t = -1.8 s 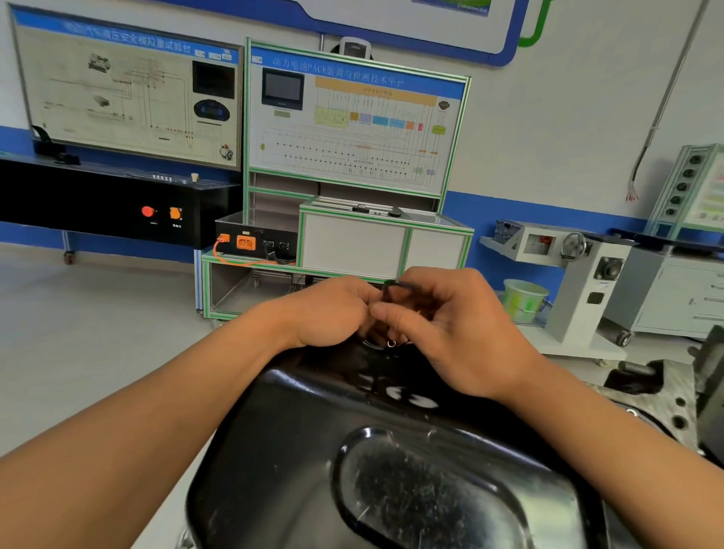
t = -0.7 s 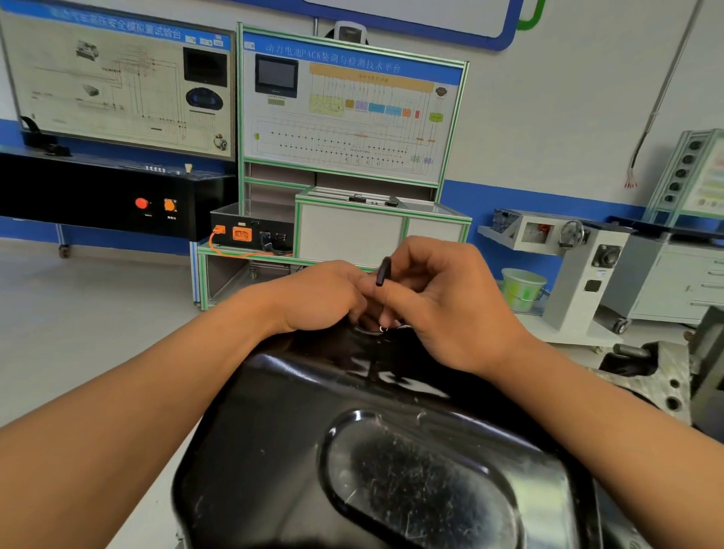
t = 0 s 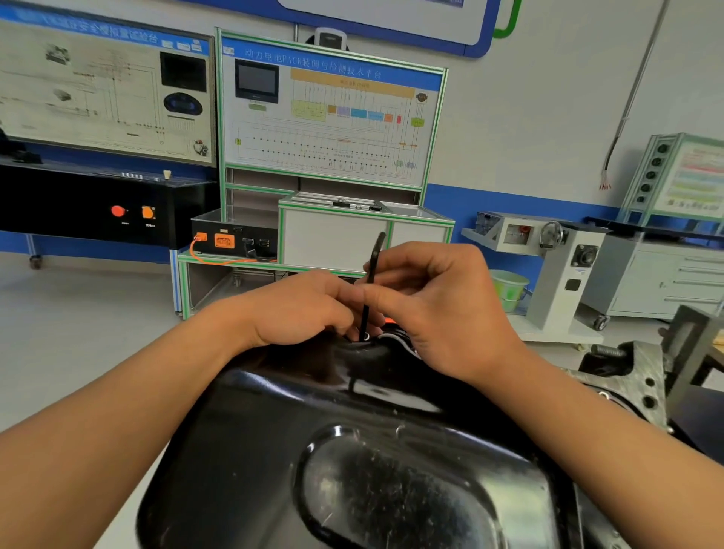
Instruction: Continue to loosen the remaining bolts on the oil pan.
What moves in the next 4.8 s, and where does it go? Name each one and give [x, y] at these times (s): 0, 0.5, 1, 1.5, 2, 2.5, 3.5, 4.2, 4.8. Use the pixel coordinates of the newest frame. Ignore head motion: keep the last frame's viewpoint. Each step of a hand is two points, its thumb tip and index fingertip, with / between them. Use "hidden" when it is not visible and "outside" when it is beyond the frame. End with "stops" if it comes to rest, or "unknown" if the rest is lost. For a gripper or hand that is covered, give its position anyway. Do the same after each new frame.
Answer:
black L-shaped hex key: [370, 281] [365, 283] [362, 286] [361, 284] [359, 287] [362, 300] [368, 274] [363, 276] [366, 268]
left hand: [343, 327]/[378, 338] [337, 327]/[374, 337] [343, 326]/[366, 344] [341, 326]/[365, 345] [346, 330]/[368, 343] [331, 328]/[333, 326] [380, 327]/[352, 328] [379, 317]/[379, 316] [386, 323]/[377, 315]
right hand: [352, 297]/[363, 277] [356, 294]/[355, 282] [354, 296]/[343, 281] [353, 296]/[343, 278] [351, 297]/[340, 292] [360, 289]/[338, 265] [347, 295]/[360, 281] [357, 285]/[342, 276] [357, 288]/[359, 283]

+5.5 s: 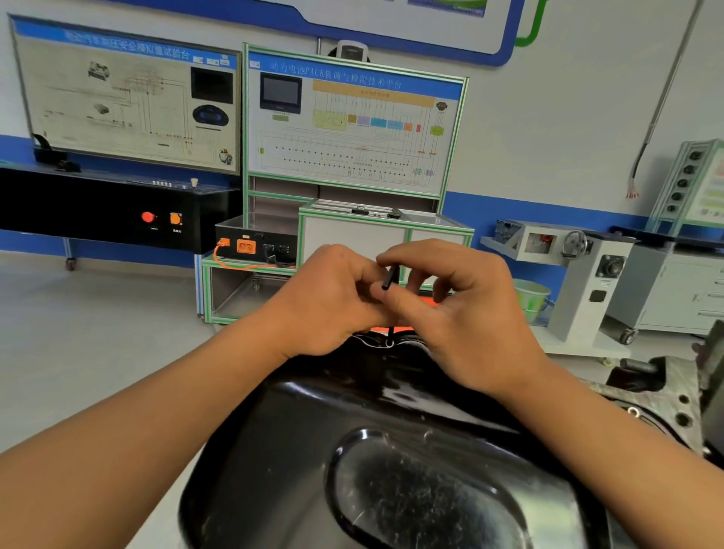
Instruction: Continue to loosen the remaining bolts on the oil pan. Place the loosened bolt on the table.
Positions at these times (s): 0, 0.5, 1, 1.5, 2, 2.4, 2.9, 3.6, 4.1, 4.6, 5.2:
black L-shaped hex key: [390, 281] [393, 291] [403, 305] [434, 294] [443, 294] [522, 279] hidden hidden hidden outside [447, 273]
small socket-head bolt: [389, 343] [387, 344] hidden hidden hidden [471, 253] outside hidden hidden hidden hidden
left hand: [400, 316]/[375, 321] [402, 323]/[394, 331] [367, 319]/[385, 323] [392, 347]/[367, 325] [379, 340]/[376, 328] [438, 281]/[435, 291] outside unknown
right hand: [377, 290]/[374, 265] [401, 256]/[374, 262] [430, 216]/[415, 267] [492, 213]/[463, 260] [494, 222]/[467, 264] [583, 211]/[571, 262] outside unknown

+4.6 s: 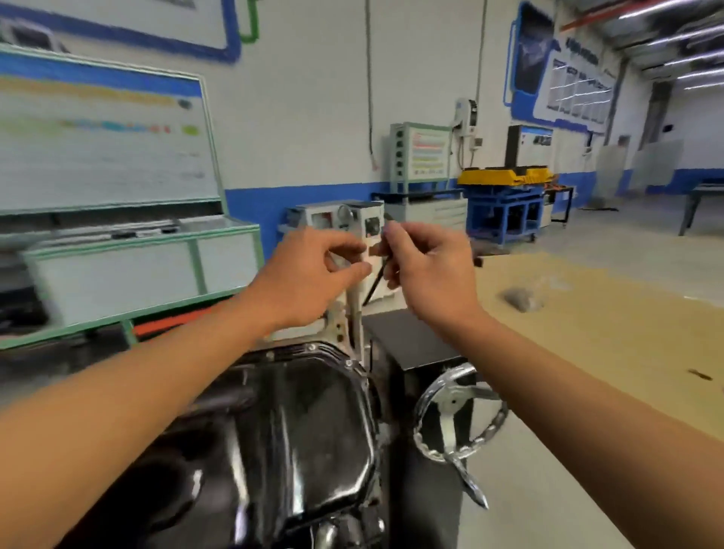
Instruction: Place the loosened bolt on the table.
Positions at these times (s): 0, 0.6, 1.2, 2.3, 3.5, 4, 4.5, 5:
black L-shaped hex key: [377, 280] [134, 313] [133, 322] [147, 334] [137, 336] [136, 337] [140, 335] [148, 338]
left hand: [373, 267]/[377, 251] [169, 351]/[158, 363] [166, 354]/[149, 371] [170, 356]/[136, 366] [171, 355]/[159, 364] [164, 357]/[161, 363] [167, 356]/[161, 363] [166, 356]/[154, 365]
right hand: [390, 224]/[376, 254] [139, 315]/[140, 342] [137, 322]/[135, 345] [134, 311]/[128, 324] [119, 314]/[121, 315] [113, 336]/[123, 322] [119, 327]/[127, 319] [131, 321]/[98, 326]

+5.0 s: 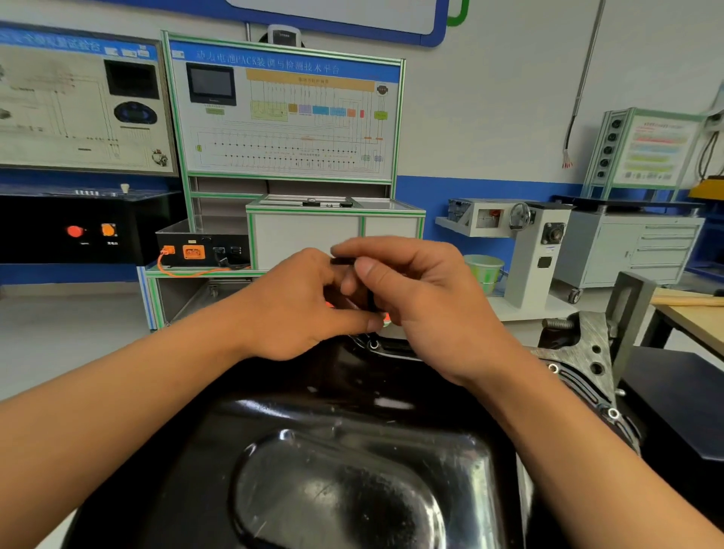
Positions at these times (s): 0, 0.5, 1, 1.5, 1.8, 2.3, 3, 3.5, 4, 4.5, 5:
black L-shaped hex key: [369, 292] [368, 286] [369, 275] [364, 291] [370, 323] [368, 320] [370, 278] [353, 294] [378, 280] [354, 290] [376, 276]
left hand: [378, 320]/[365, 328] [384, 311]/[377, 325] [381, 319]/[381, 299] [364, 257]/[382, 241] [369, 266]/[335, 298] [405, 293]/[374, 274] [383, 285]/[403, 276] [387, 251]/[363, 289] [370, 285]/[401, 284] [369, 248]/[369, 284] [370, 286]/[401, 279]
right hand: [357, 265]/[331, 260] [348, 304]/[366, 277] [351, 293]/[363, 290] [357, 288]/[351, 293] [345, 298]/[363, 308] [352, 304]/[364, 317] [365, 307]/[370, 333] [346, 318]/[353, 335] [373, 315]/[377, 335] [348, 316]/[356, 332] [367, 310]/[378, 333]

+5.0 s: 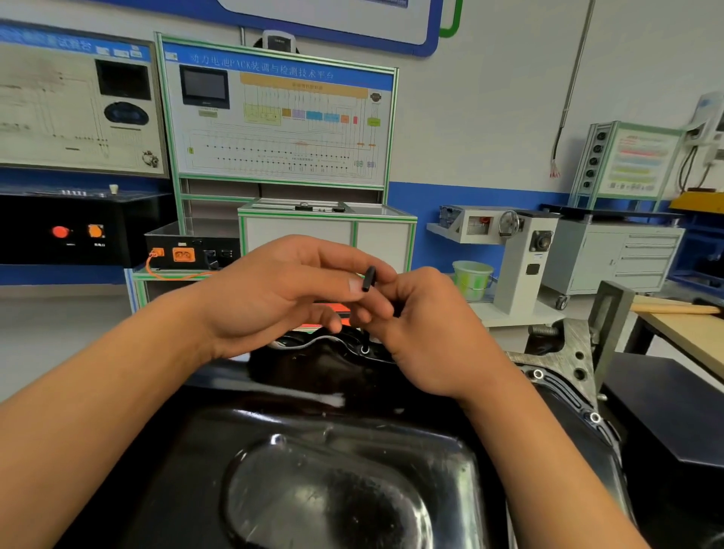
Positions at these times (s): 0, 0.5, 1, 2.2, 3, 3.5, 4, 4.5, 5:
black L-shaped hex key: [369, 283] [346, 295] [378, 303] [341, 297] [345, 298] [371, 279] [351, 297] [373, 283] [350, 290]
left hand: [363, 293]/[393, 286] [357, 255]/[361, 291] [389, 287]/[382, 293] [362, 247]/[352, 290] [365, 245]/[351, 283] [376, 268]/[394, 277] [368, 231]/[360, 281] [389, 268]/[396, 275] [358, 244]/[360, 279]
right hand: [359, 316]/[370, 339] [339, 321]/[339, 328] [349, 318]/[364, 341] [338, 323]/[342, 338] [338, 320]/[348, 340] [359, 316]/[386, 344] [339, 324]/[335, 322] [353, 318]/[361, 327] [354, 319]/[345, 313]

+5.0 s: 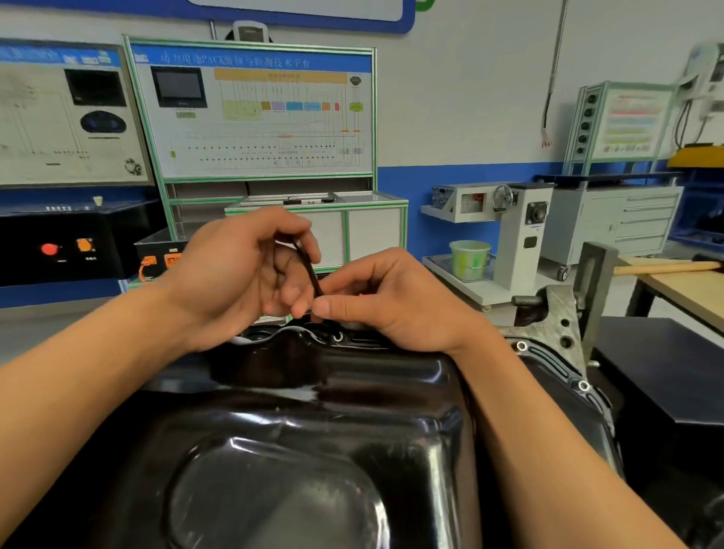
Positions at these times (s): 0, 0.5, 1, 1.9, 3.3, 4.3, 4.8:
black L-shaped hex key: [311, 275] [336, 278] [311, 269] [308, 276] [313, 288] [335, 318] [315, 272]
left hand: [309, 225]/[316, 262] [358, 255]/[347, 249] [299, 220]/[310, 254] [330, 213]/[312, 265] [355, 227]/[313, 279] [348, 246]/[364, 254] [304, 220]/[318, 257]
right hand: [321, 306]/[313, 301] [320, 296]/[316, 307] [318, 301]/[309, 304] [320, 307]/[309, 306] [315, 311]/[314, 317] [324, 302]/[329, 321] [319, 307]/[313, 314]

